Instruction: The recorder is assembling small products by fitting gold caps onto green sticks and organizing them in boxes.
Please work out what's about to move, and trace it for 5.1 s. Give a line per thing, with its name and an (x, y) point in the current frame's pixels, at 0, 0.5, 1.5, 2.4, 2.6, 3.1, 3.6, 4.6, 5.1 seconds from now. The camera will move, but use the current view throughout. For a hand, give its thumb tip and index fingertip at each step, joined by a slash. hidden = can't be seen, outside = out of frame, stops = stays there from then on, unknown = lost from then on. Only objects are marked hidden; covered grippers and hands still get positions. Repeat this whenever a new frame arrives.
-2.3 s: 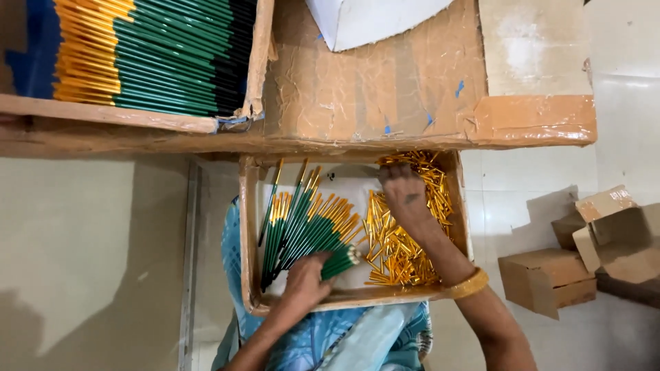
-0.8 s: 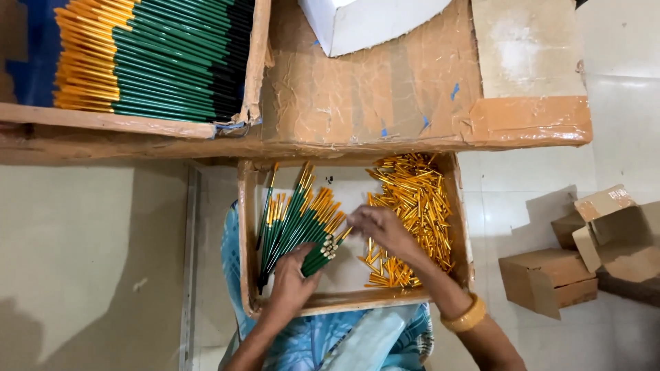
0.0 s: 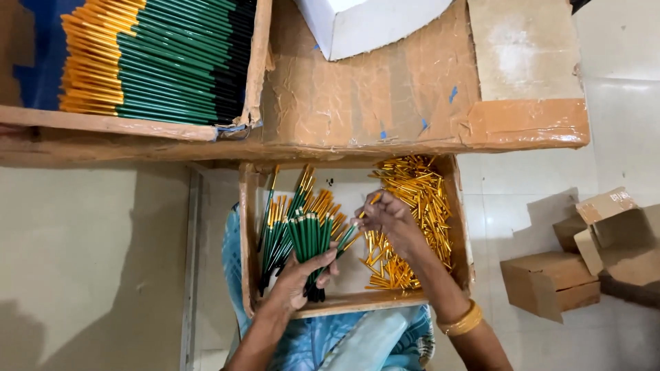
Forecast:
gold cap: (369, 205) (359, 223) hidden hidden hidden hidden hidden hidden hidden
gold cap: hidden hidden (369, 215) (351, 239) (351, 239) (351, 239) hidden hidden hidden
green stick: hidden hidden (339, 247) (332, 260) (332, 260) (332, 260) hidden hidden hidden
gold cap: hidden hidden hidden hidden hidden (366, 200) (357, 225) hidden hidden
left hand: (331, 253)/(334, 245) (332, 262)/(331, 248) (329, 254)/(336, 244) (322, 254)/(321, 238) (320, 253)/(318, 238) (324, 250)/(329, 238) (330, 259)/(328, 250) (334, 250)/(336, 246) (337, 251)/(341, 241)
right hand: (370, 206)/(368, 204) (359, 222)/(360, 224) (371, 212)/(370, 214) (376, 183)/(373, 169) (379, 189)/(373, 175) (363, 200)/(362, 199) (356, 220)/(355, 225) (391, 181)/(400, 176) (383, 213)/(383, 209)

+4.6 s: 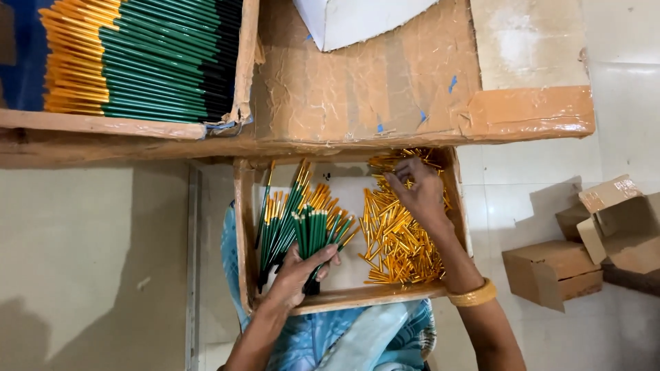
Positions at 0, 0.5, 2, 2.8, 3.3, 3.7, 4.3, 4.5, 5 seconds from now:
bundle of green sticks: (311, 244) (315, 243) (307, 248) (297, 254) (309, 249) (318, 261) (300, 247) (315, 245) (317, 248)
gold cap: hidden hidden hidden hidden (367, 211) (349, 227) hidden hidden hidden
left hand: (332, 248)/(334, 243) (335, 248)/(339, 238) (326, 250)/(332, 240) (309, 261)/(312, 250) (328, 252)/(333, 242) (322, 265)/(321, 249) (322, 253)/(324, 244) (335, 250)/(339, 239) (336, 251)/(342, 240)
right hand: (389, 175)/(399, 171) (382, 208)/(382, 204) (366, 206)/(362, 209) (370, 177)/(367, 162) (364, 211)/(362, 213) (352, 220)/(351, 224) (387, 178)/(388, 171) (383, 192)/(382, 189) (384, 194)/(385, 191)

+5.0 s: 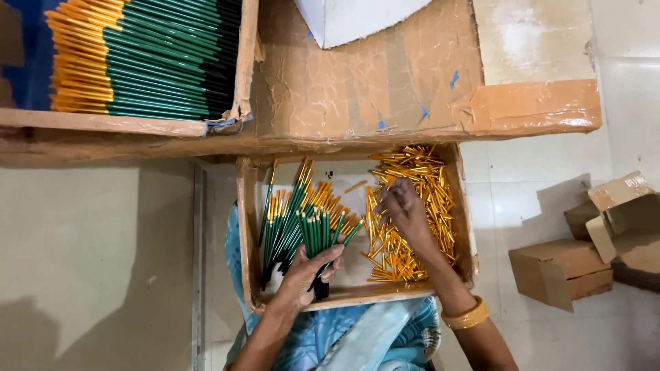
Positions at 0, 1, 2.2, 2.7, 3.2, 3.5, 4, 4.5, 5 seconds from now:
bundle of green sticks: (318, 247) (321, 251) (286, 252) (290, 247) (284, 249) (299, 246) (311, 250) (298, 252) (308, 249)
gold cap: (356, 187) (326, 167) hidden (338, 169) (346, 183) (351, 192) (354, 217) hidden hidden
left hand: (337, 250)/(343, 240) (344, 251)/(341, 248) (300, 255)/(300, 250) (304, 252)/(306, 244) (304, 249)/(302, 234) (316, 247)/(322, 236) (331, 253)/(332, 241) (308, 261)/(309, 254) (327, 252)/(334, 244)
right hand: (385, 193)/(386, 191) (361, 221)/(354, 215) (340, 184)/(325, 169) (354, 167)/(350, 161) (349, 178)/(342, 165) (351, 193)/(349, 192) (353, 213)/(354, 218) (378, 177)/(375, 167) (367, 208)/(362, 210)

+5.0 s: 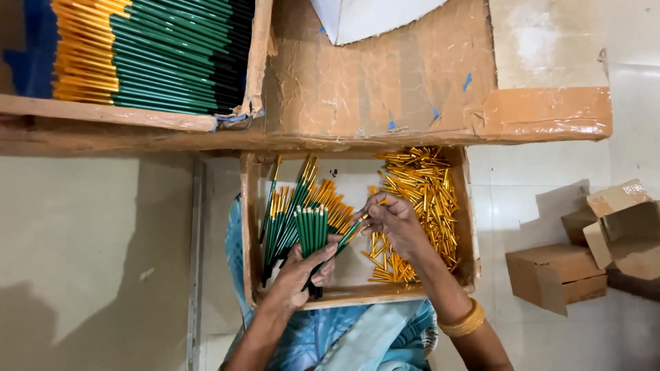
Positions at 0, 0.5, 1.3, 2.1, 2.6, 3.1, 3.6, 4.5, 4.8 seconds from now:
bundle of green sticks: (312, 245) (326, 256) (318, 244) (302, 250) (314, 246) (320, 249) (300, 247) (321, 248) (306, 255)
gold cap: (372, 210) (358, 228) hidden hidden hidden hidden hidden hidden hidden
gold cap: hidden hidden hidden hidden (406, 188) (371, 219) hidden hidden hidden
left hand: (332, 250)/(338, 241) (327, 256)/(326, 244) (335, 249)/(343, 239) (306, 257)/(308, 248) (331, 251)/(339, 241) (338, 256)/(341, 246) (308, 258)/(311, 248) (334, 256)/(335, 242) (310, 258)/(309, 243)
right hand: (374, 206)/(368, 209) (368, 209)/(367, 211) (382, 203)/(376, 203) (394, 178)/(390, 177) (390, 191)/(388, 188) (367, 220)/(363, 226) (383, 179)/(387, 181) (366, 217)/(365, 222) (357, 188)/(361, 179)

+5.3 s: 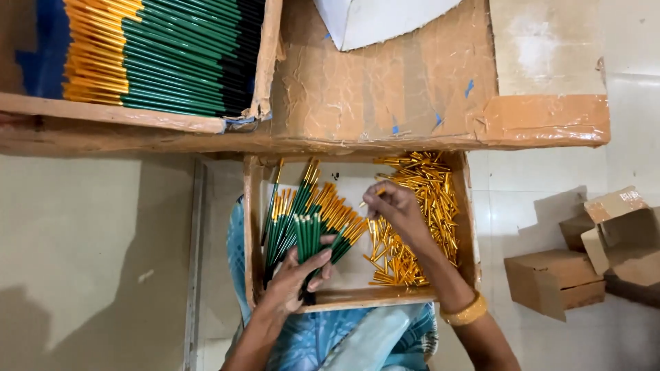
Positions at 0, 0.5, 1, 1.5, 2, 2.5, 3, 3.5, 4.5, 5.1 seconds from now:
bundle of green sticks: (307, 249) (325, 253) (298, 248) (318, 253) (304, 253) (311, 250) (327, 248) (310, 244) (301, 258) (313, 256)
gold cap: (371, 198) (367, 224) hidden hidden hidden hidden hidden hidden hidden hidden
gold cap: hidden hidden hidden (387, 225) (384, 223) (381, 221) (381, 221) (386, 206) hidden hidden
green stick: hidden hidden hidden (342, 252) (356, 255) (369, 258) (369, 258) (376, 239) (276, 235) (276, 235)
gold cap: hidden hidden hidden hidden hidden (381, 192) (374, 222) hidden hidden hidden
left hand: (326, 255)/(332, 240) (340, 258)/(341, 246) (307, 256)/(312, 249) (334, 255)/(343, 248) (308, 259)/(308, 248) (327, 256)/(334, 243) (347, 257)/(349, 245) (313, 249)/(316, 231) (303, 265)/(306, 256) (326, 261)/(335, 247)
right hand: (368, 199)/(368, 199) (364, 223)/(362, 228) (384, 181)/(386, 176) (373, 215)/(369, 216) (388, 183)/(384, 176) (378, 196)/(377, 192) (375, 219)/(374, 222) (371, 245)/(380, 250) (380, 208)/(380, 204) (376, 214)/(373, 213)

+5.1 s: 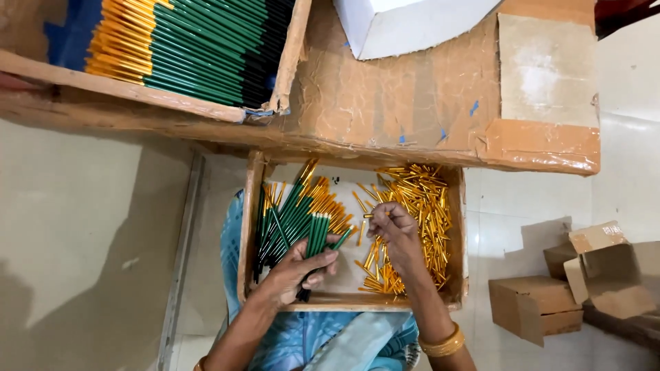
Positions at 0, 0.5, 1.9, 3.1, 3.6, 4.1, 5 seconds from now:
bundle of green sticks: (316, 248) (320, 249) (315, 249) (310, 244) (317, 243) (326, 253) (225, 246)
green stick: hidden hidden (339, 250) (367, 261) (367, 261) hidden hidden
left hand: (329, 254)/(338, 242) (334, 252)/(345, 244) (329, 254)/(338, 245) (323, 251)/(333, 241) (308, 255)/(316, 227) (332, 252)/(340, 240) (232, 236)/(247, 229)
right hand: (380, 214)/(377, 213) (382, 217)/(376, 219) (374, 217)/(371, 218) (362, 213)/(360, 214) (363, 234)/(375, 241) (368, 235)/(366, 235) (287, 245)/(281, 239)

